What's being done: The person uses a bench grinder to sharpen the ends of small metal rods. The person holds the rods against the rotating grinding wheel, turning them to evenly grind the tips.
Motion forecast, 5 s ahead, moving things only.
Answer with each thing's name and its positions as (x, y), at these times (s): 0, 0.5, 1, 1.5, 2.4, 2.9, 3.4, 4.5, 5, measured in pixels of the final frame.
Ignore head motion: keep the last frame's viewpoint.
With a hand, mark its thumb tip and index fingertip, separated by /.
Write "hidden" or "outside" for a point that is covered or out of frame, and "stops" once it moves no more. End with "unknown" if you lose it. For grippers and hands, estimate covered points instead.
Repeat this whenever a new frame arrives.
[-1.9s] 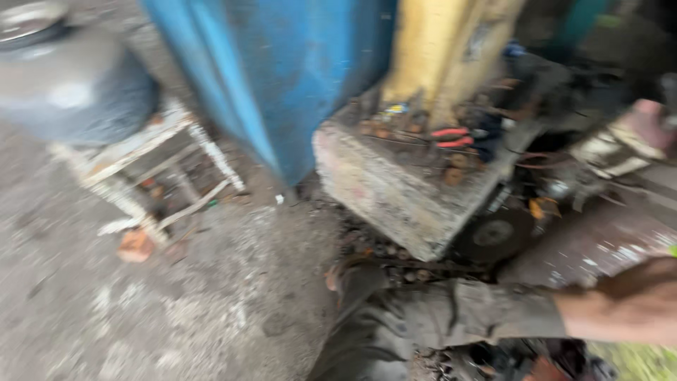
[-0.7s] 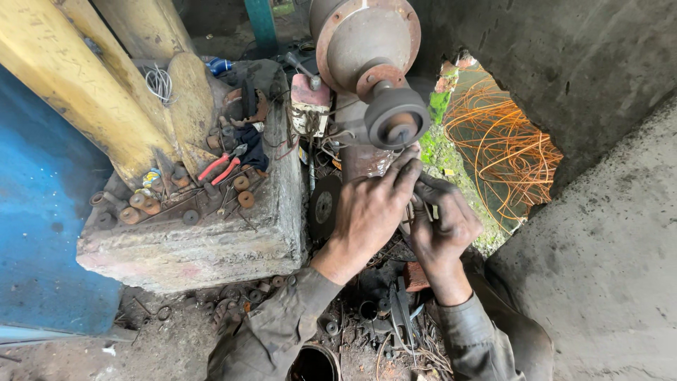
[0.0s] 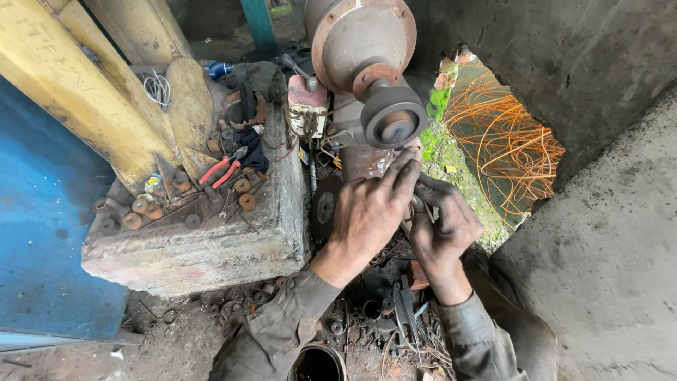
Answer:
thin metal rod: (409, 201) (410, 190) (407, 194) (405, 190) (403, 191) (416, 196) (391, 176) (415, 197) (426, 200)
left hand: (397, 184)/(411, 158) (396, 176)/(412, 149) (393, 180)/(410, 154) (396, 175)/(410, 150) (394, 179)/(410, 152) (403, 181)/(420, 155) (378, 180)/(393, 167) (392, 182)/(406, 158) (400, 185)/(417, 155)
right hand: (414, 186)/(421, 186) (414, 183)/(419, 182) (411, 186)/(414, 184) (409, 186)/(411, 181) (408, 187)/(408, 184) (421, 196)/(423, 193) (400, 209)/(406, 186) (409, 189)/(408, 186) (419, 186)/(420, 184)

